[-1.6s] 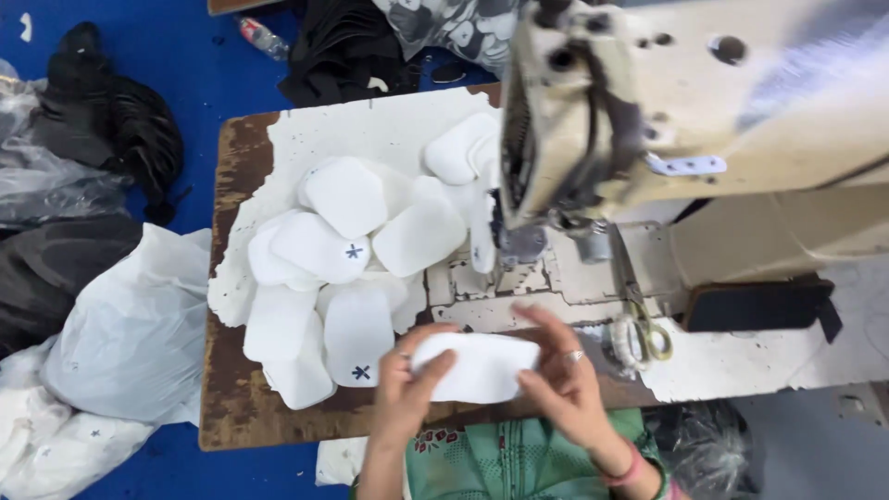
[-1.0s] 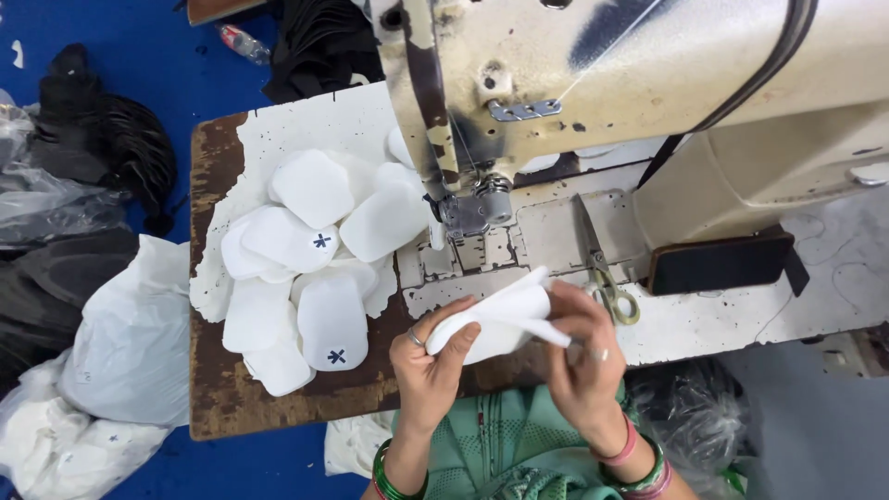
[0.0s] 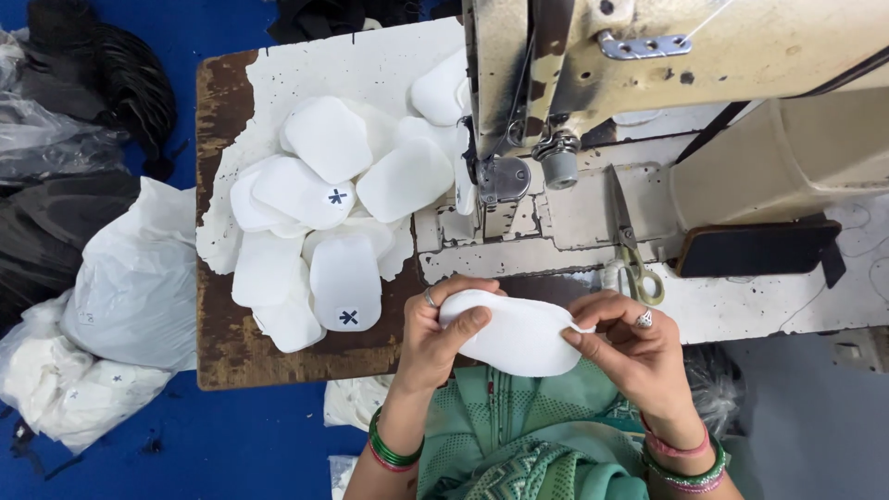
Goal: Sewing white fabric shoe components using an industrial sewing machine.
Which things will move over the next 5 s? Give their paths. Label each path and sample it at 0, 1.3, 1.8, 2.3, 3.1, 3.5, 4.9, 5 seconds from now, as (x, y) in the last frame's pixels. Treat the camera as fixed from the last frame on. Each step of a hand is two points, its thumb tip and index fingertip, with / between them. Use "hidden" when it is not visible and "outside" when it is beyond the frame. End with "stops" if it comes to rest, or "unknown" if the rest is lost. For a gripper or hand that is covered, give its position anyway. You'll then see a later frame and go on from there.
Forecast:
white fabric shoe tongue with blue star logo: (514, 333) (475, 234) (449, 212) (446, 204) (441, 179) (426, 176) (424, 212) (426, 218)
left hand: (489, 314)/(492, 290) (471, 180)/(445, 134) (466, 239)/(451, 202) (468, 241)/(450, 191) (469, 212)/(447, 158) (472, 207)/(435, 158) (426, 231)/(375, 179) (429, 239)/(384, 191)
right hand: (571, 340)/(579, 331) (514, 248)/(517, 237) (645, 228)/(648, 194) (828, 226)/(829, 210) (486, 224)/(478, 227) stops

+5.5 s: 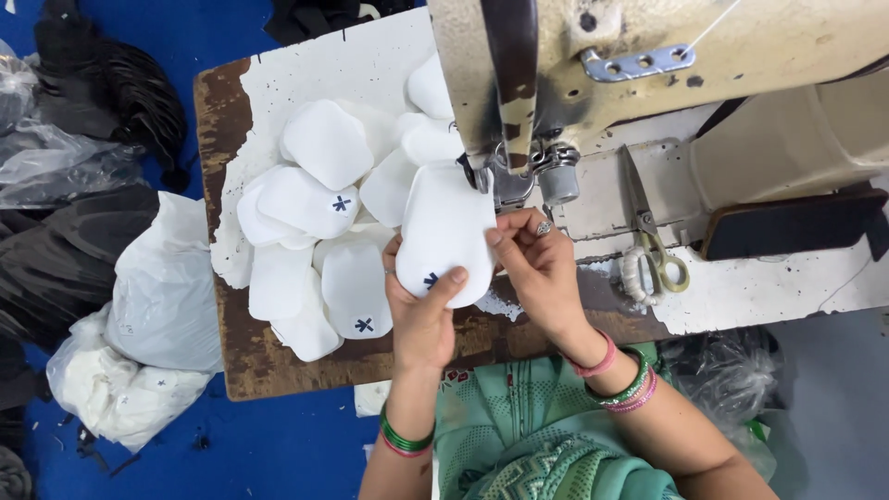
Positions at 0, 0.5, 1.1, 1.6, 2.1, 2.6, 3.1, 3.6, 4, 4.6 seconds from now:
white fabric shoe tongue with blue star logo: (447, 236) (456, 228) (438, 204) (428, 176) (432, 168) (435, 176) stops
white fabric shoe tongue with blue star logo: (388, 187) (388, 187) (388, 187) (388, 187) (388, 187) (347, 210) (323, 232) (576, 290) (545, 317) (535, 334)
white fabric shoe tongue with blue star logo: (429, 86) (429, 86) (429, 86) (429, 86) (429, 86) (429, 86) (429, 86) (429, 86) (417, 70) (396, 86)
left hand: (464, 272)/(420, 233) (478, 265)/(425, 232) (460, 238)/(397, 202) (454, 207)/(389, 166) (445, 185)/(411, 148) (388, 217)/(361, 177) (393, 250)/(384, 237) (511, 366)/(518, 353) (379, 92)/(378, 71) (402, 101)/(373, 71)
right hand: (495, 235)/(493, 230) (504, 241)/(502, 247) (658, 170)/(644, 166) (880, 185)/(873, 162) (643, 170)/(640, 142) (536, 140)/(528, 112) (548, 257)/(537, 236) (584, 269)/(574, 243) (559, 308)/(551, 273) (554, 312)/(549, 288)

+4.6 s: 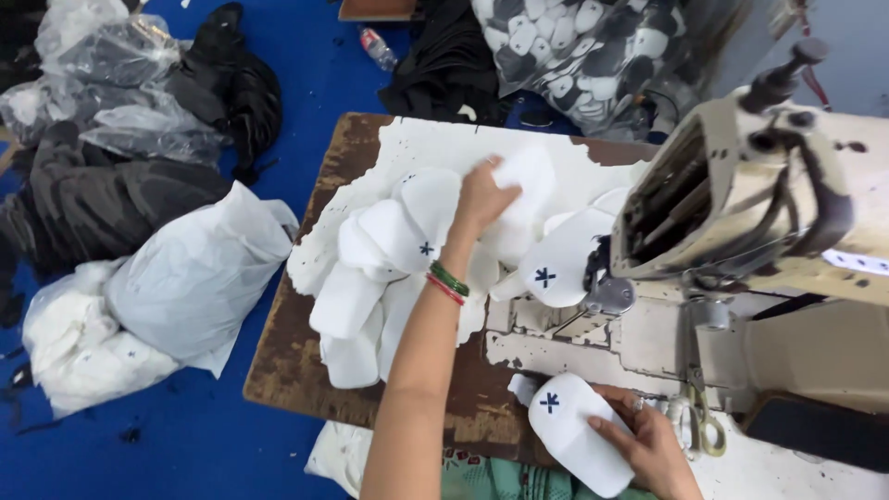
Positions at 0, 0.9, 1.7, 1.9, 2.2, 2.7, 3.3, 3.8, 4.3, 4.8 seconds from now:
white fabric shoe tongue with blue star logo: (582, 432) (569, 445) (611, 398) (612, 412) (639, 412) (645, 478) (608, 437) (652, 393) (646, 380) (611, 427)
white fabric shoe tongue with blue star logo: (522, 182) (439, 230) (474, 227) stops
left hand: (517, 194)/(503, 165) (498, 227)/(513, 193) (495, 316)/(490, 293) (586, 389)/(575, 363) (602, 398)/(599, 370) (597, 489)/(594, 458) outside (577, 444)/(602, 448) (572, 395)/(568, 363) (579, 421)/(576, 377)
right hand: (594, 422)/(591, 398) (586, 436)/(588, 407) (623, 412)/(626, 393) (624, 416)/(632, 400) (660, 426)/(674, 423) (639, 434)/(642, 421) (607, 399)/(604, 386) (656, 369)/(658, 367) (659, 382)/(665, 380) (647, 417)/(653, 411)

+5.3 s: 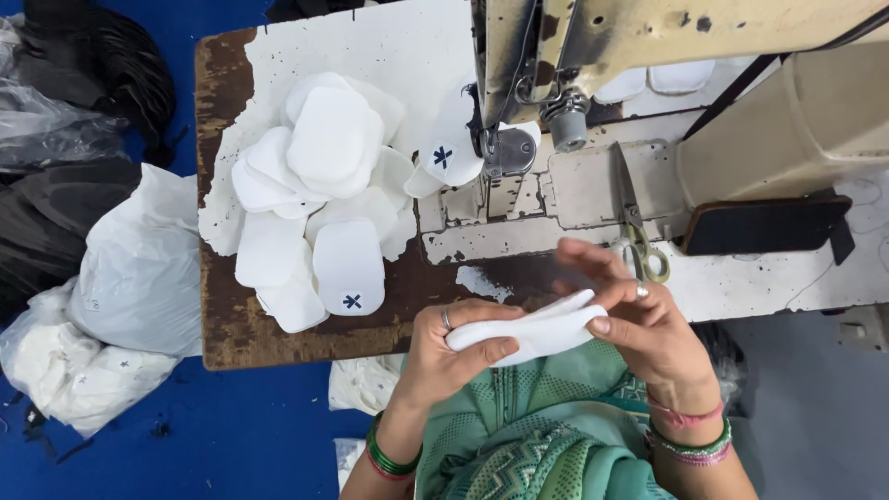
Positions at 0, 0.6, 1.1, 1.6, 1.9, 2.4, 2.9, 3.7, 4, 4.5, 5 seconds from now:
white fabric shoe tongue with blue star logo: (526, 332) (524, 307) (521, 307) (517, 316) (519, 300) (485, 234) (454, 216) (448, 193) (447, 180) (440, 164) (426, 201)
left hand: (511, 344)/(513, 312) (501, 316)/(502, 295) (493, 296)/(487, 263) (494, 300)/(485, 266) (490, 261)/(491, 237) (460, 182)/(453, 167) (456, 248)/(417, 212) (467, 242)/(451, 184) (471, 228)/(454, 166) (468, 201)/(445, 144) (461, 236)/(425, 185)
right hand: (585, 321)/(588, 316) (585, 311)/(591, 294) (579, 304)/(587, 272) (576, 330)/(575, 325) (575, 323)/(569, 310) (534, 251)/(531, 251) (501, 251)/(499, 249) unknown

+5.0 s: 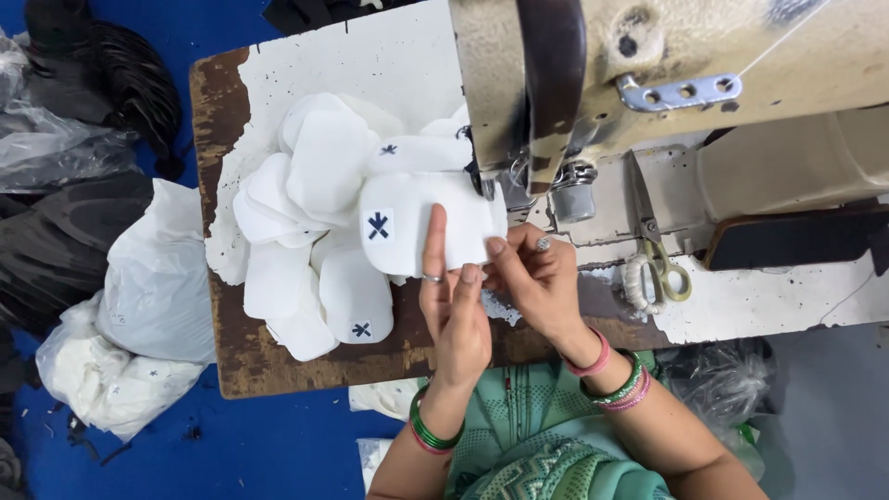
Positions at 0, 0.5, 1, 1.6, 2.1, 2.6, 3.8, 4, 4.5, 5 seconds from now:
white fabric shoe tongue with blue star logo: (432, 222) (431, 218) (438, 229) (452, 240) (453, 234) (448, 211) (437, 167) stops
white fabric shoe tongue with blue star logo: (331, 164) (331, 164) (331, 164) (331, 164) (331, 164) (331, 164) (331, 164) (331, 160) (388, 256) (485, 287)
left hand: (470, 266)/(430, 210) (414, 243)/(352, 195) (441, 273)/(417, 238) (465, 283)/(451, 250) (474, 280)/(456, 247) (470, 255)/(447, 223) (388, 180)/(381, 163) (343, 178)/(294, 156) (365, 260)/(356, 269) (424, 294)/(421, 252)
right hand: (497, 244)/(493, 253) (504, 224)/(498, 237) (496, 239)/(494, 231) (502, 243)/(500, 224) (502, 245)/(500, 229) (505, 227)/(524, 192) unknown

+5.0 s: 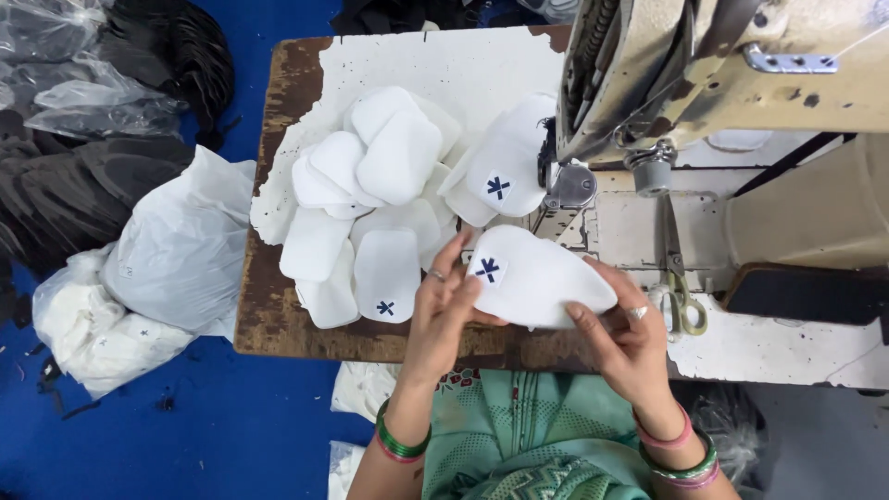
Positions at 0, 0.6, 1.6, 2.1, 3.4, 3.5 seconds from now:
white fabric shoe tongue with blue star logo: (539, 278) (543, 289) (553, 321) (550, 331) (527, 224) (526, 221)
left hand: (475, 279)/(477, 241) (514, 300)/(515, 269) (483, 279)/(519, 264) (534, 301)/(528, 270) (527, 178)/(520, 149) (523, 178)/(496, 128)
right hand: (574, 307)/(585, 269) (590, 313)/(603, 299) (610, 317)/(616, 289) (599, 331)/(603, 310) (573, 258)/(586, 253) (571, 255)/(582, 251)

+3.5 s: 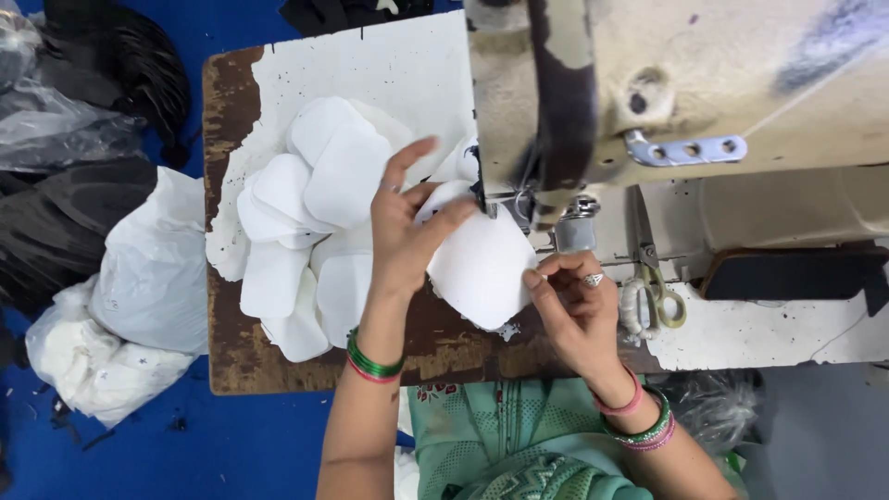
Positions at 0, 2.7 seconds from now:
white fabric shoe tongue with blue star logo: (475, 256) (459, 230)
left hand: (466, 209)/(432, 153) (481, 270)/(470, 224)

